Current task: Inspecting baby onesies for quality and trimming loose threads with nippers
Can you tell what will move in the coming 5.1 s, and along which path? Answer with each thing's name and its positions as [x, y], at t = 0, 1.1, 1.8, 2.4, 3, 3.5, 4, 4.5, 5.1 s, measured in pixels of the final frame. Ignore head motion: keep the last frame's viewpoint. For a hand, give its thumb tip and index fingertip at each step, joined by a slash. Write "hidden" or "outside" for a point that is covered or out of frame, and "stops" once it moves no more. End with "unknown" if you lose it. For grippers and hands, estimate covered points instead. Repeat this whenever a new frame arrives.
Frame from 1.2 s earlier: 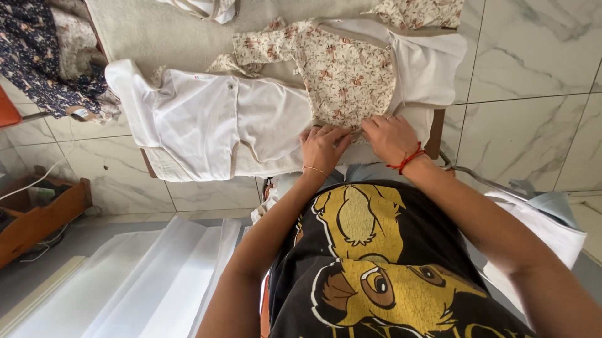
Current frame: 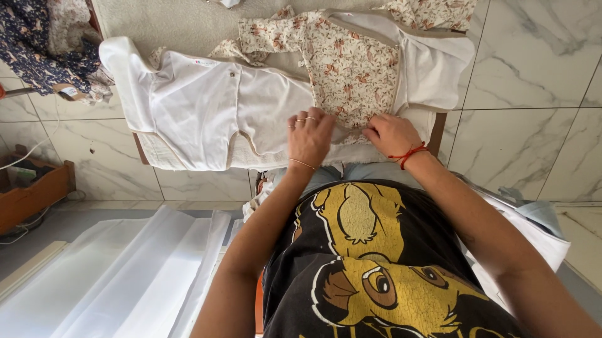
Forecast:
small red thread nippers: hidden hidden [390, 132] [377, 127] [376, 129] [378, 124] [380, 119] [363, 129] [359, 136]
left hand: [334, 124]/[331, 123] [351, 132]/[346, 129] [350, 131]/[343, 127] [312, 118]/[314, 118] [313, 121]/[317, 121] [348, 132]/[345, 129] [348, 135]/[344, 129] [343, 138]/[342, 139] [341, 138]/[342, 139]
right hand: [363, 131]/[372, 130] [366, 132]/[377, 129] [376, 136]/[385, 134] [370, 130]/[376, 128] [369, 134]/[372, 129] [368, 132]/[372, 128] [379, 128]/[376, 118] [353, 131]/[354, 128] [350, 137]/[351, 136]

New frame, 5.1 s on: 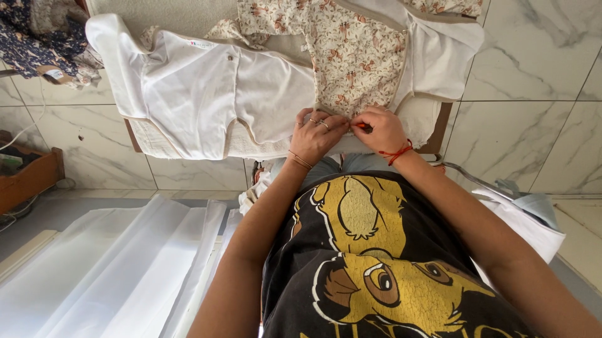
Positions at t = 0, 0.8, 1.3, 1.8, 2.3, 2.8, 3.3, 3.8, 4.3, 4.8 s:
cream floral baby onesie: [359, 55] [359, 53] [358, 53] [360, 52] [362, 51] [360, 51] [362, 54] outside stops
white-lined baby onesie with floral sleeves: [211, 91] [211, 91] [211, 91] [211, 91] [211, 91] [211, 91] [211, 91] [211, 91] [187, 96] [224, 158]
small red thread nippers: [361, 125] [380, 116] [380, 119] [379, 120] [379, 122] [431, 95] hidden hidden hidden hidden
left hand: [343, 126]/[344, 128] [350, 122]/[344, 123] [359, 124]/[360, 126] [360, 124]/[359, 129] [360, 125]/[360, 127] [362, 116]/[354, 110] [319, 38]/[309, 45] outside [78, 59]/[73, 60] [104, 160]/[77, 160]
right hand: [351, 126]/[353, 124] [369, 118]/[370, 112] [369, 121]/[372, 117] [367, 120]/[370, 118] [366, 121]/[372, 120] [436, 83]/[434, 89] [396, 18]/outside outside [255, 29]/[256, 24] [421, 118]/[415, 120]

